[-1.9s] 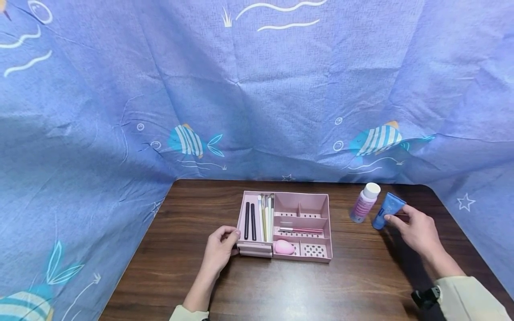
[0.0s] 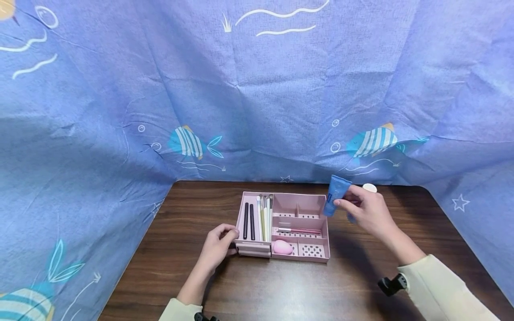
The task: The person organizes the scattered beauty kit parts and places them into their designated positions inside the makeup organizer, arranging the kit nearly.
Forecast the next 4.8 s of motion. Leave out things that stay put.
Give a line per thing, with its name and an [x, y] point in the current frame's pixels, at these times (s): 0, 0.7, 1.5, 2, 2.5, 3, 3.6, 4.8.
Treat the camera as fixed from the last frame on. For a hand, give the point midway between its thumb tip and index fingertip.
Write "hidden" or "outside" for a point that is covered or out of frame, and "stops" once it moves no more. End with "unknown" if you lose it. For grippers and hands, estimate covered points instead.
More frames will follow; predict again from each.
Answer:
blue cosmetic tube: [335, 195] [306, 192] [290, 204] stops
right hand: [338, 201] [307, 196] [291, 208] [289, 213] [290, 211] [298, 210] [323, 215] [371, 211]

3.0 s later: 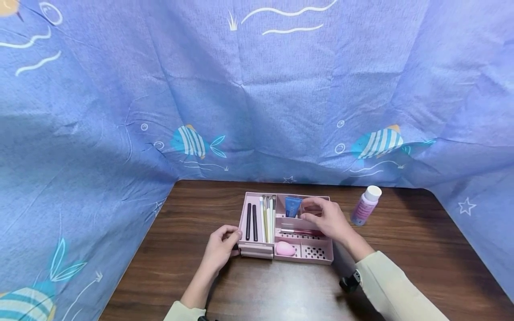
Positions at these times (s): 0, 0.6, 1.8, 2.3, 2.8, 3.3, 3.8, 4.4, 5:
pink bottle with white cap: [365, 206] [365, 206] [365, 206] [366, 206] [366, 206] [365, 207] [361, 199] [339, 186] [320, 195]
right hand: [302, 211] [327, 217] [375, 214] [371, 206] [372, 205] [372, 206] [368, 197] [346, 185] [326, 195]

